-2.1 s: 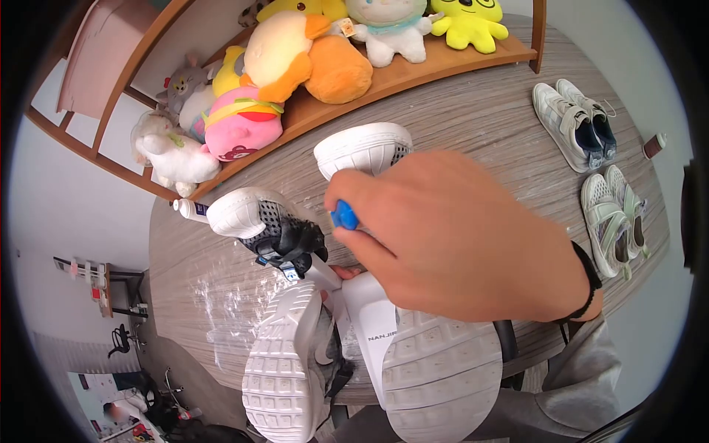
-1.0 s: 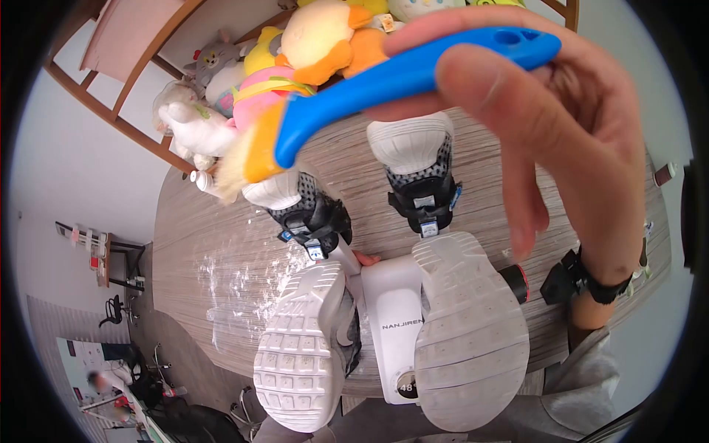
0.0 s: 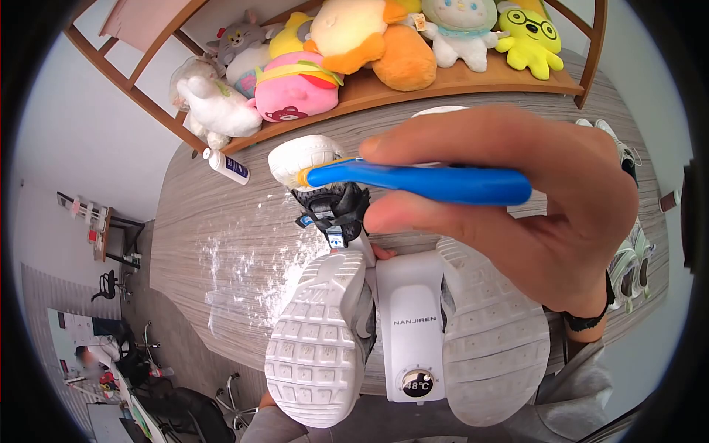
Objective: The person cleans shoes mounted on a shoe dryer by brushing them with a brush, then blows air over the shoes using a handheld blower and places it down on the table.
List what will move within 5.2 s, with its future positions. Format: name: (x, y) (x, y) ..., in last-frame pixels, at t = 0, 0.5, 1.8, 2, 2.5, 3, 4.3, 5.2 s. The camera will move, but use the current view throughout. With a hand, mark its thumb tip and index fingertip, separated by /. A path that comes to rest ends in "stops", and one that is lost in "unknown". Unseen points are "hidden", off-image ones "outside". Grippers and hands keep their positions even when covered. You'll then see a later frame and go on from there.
blue-handled brush: (377, 177) (348, 218) (271, 283) (266, 257) (171, 295) (206, 272) (220, 256) (225, 235)
right hand: (391, 214)/(402, 145) (396, 201)/(393, 176) (255, 267)/(277, 230) (253, 263)/(280, 229) (136, 294)/(151, 255) (175, 263)/(201, 248) (196, 243)/(209, 231) (200, 222)/(210, 208)

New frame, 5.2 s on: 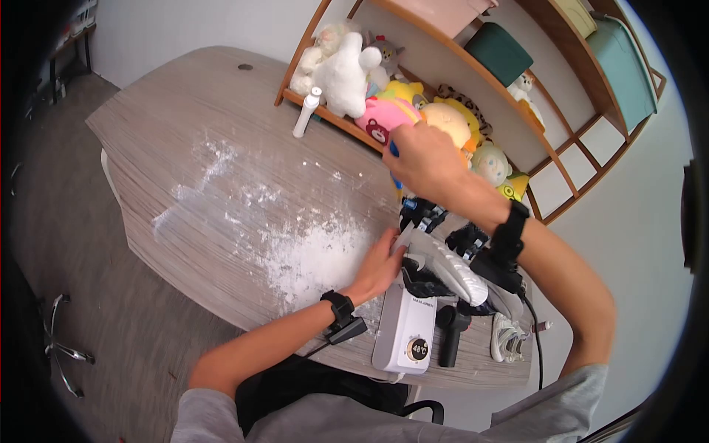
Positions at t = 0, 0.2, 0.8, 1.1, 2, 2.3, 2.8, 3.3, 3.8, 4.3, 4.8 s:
blue-handled brush: (395, 172) (395, 184) (549, 185) (567, 304) (464, 344) (463, 347) (431, 340) stops
black handheld blower with red rim: (451, 326) (451, 326) (451, 326) (451, 326) (451, 326) (451, 326) (451, 326) (451, 326) (451, 326) (453, 333) (429, 401)
left hand: (401, 248)/(400, 236) (401, 246)/(400, 234) (399, 244)/(404, 233) (383, 247)/(392, 240) (416, 260)/(413, 259) (423, 266)/(414, 258) (417, 260)/(413, 252) (414, 258)/(414, 242) (418, 257)/(416, 243) (414, 261)/(414, 240) (416, 272)/(416, 247)
right hand: (393, 148)/(404, 150) (391, 154)/(406, 156) (573, 184)/(572, 185) (581, 337)/(581, 328) (451, 364)/(462, 354) (455, 368)/(466, 359) (425, 366)/(434, 354) (422, 365)/(429, 353) (423, 364)/(429, 352) (458, 338)/(473, 336) (399, 405)/(408, 391)

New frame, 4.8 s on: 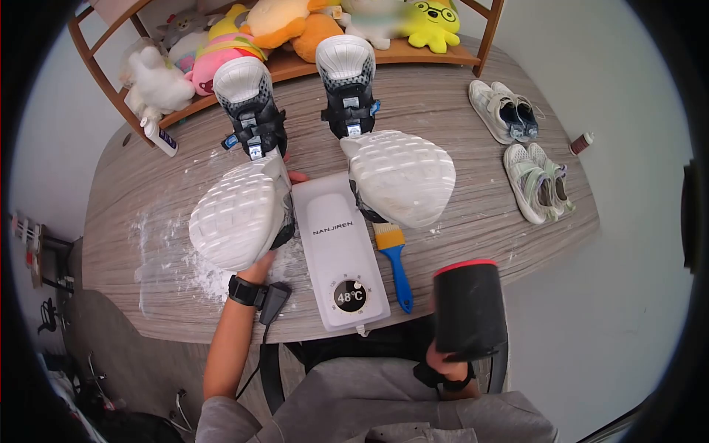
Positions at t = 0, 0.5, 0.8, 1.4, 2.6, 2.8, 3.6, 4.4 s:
black handheld blower with red rim: (468, 312) (443, 316) (431, 312) (397, 303) (478, 280) (473, 221) (440, 174) (461, 251)
left hand: (290, 203)/(287, 168) (276, 190)/(286, 162) (271, 188)/(284, 160) (271, 183)/(289, 158) (278, 213)/(278, 192) (283, 186)/(282, 166) (309, 156)/(305, 143) (291, 193)/(287, 181)
right hand: (426, 335)/(428, 316) (425, 342)/(425, 325) (422, 341)/(422, 324) (405, 334)/(403, 317) (475, 296)/(422, 276) (479, 248)/(429, 252) (459, 190)/(425, 208) (469, 274)/(422, 287)

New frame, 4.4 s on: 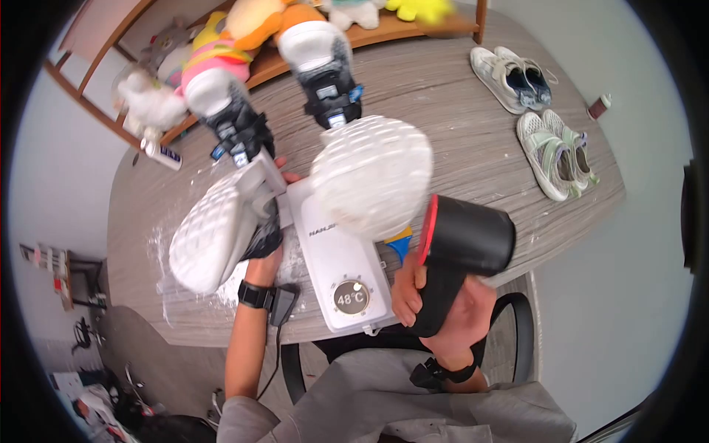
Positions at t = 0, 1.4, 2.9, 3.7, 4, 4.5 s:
black handheld blower with red rim: (460, 249) (328, 252) (321, 255) (318, 268) (311, 282) (309, 297)
left hand: (288, 194)/(286, 180) (261, 190)/(279, 161) (265, 186)/(283, 162) (265, 187)/(285, 163) (267, 187)/(283, 163) (288, 222)/(290, 196)
right hand: (472, 274)/(419, 289) (329, 297)/(352, 262) (344, 281)/(285, 281) (334, 297)/(282, 287) (323, 317)/(270, 303) (298, 345)/(280, 337)

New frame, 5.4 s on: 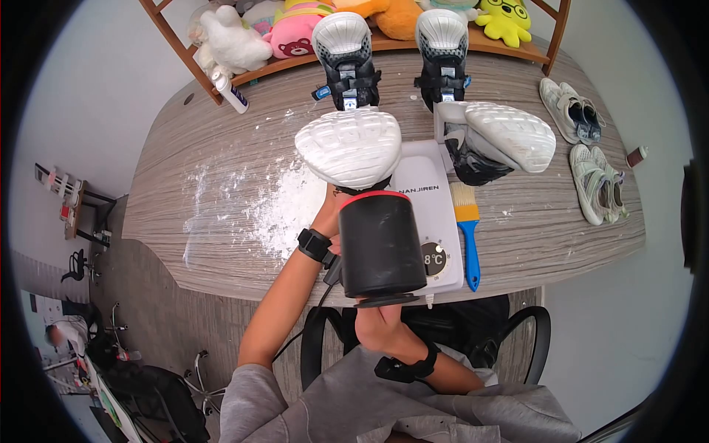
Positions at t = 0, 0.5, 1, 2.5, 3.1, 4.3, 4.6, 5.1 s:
black handheld blower with red rim: (380, 249) (365, 254) (385, 246) (295, 194) (283, 249) (460, 36) (470, 53) (454, 69)
left hand: (365, 182)/(367, 164) (362, 158)/(370, 148) (380, 138)/(393, 132) (333, 160)/(341, 131) (325, 223)/(331, 196) (354, 120)/(380, 121) (354, 123)/(381, 126) (351, 122)/(378, 129)
right hand: (354, 285)/(343, 270) (345, 287)/(331, 280) (351, 278)/(342, 259) (291, 230)/(318, 210) (292, 288)/(319, 251) (491, 25)/(495, 47) (498, 43)/(502, 59) (485, 63)/(490, 77)

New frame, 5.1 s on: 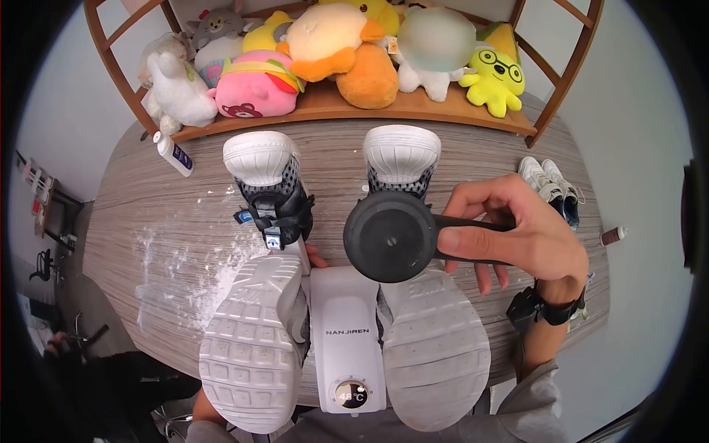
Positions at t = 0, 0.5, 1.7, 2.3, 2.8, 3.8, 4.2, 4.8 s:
black handheld blower with red rim: (401, 237) (453, 221) (484, 199) (474, 214) (463, 226) (367, 208) (348, 223) (341, 225)
left hand: (280, 249)/(315, 246) (282, 251)/(311, 250) (286, 253)/(311, 252) (301, 239)/(323, 239) (314, 231)/(334, 233) (283, 250)/(294, 238) (281, 283)/(292, 269) (301, 258)/(308, 243)
right hand: (445, 242)/(450, 246) (491, 224)/(488, 225) (509, 209)/(483, 175) (499, 216)/(475, 190) (487, 225)/(465, 204) (411, 242)/(422, 215) (392, 249)/(408, 237) (381, 233)/(377, 228)

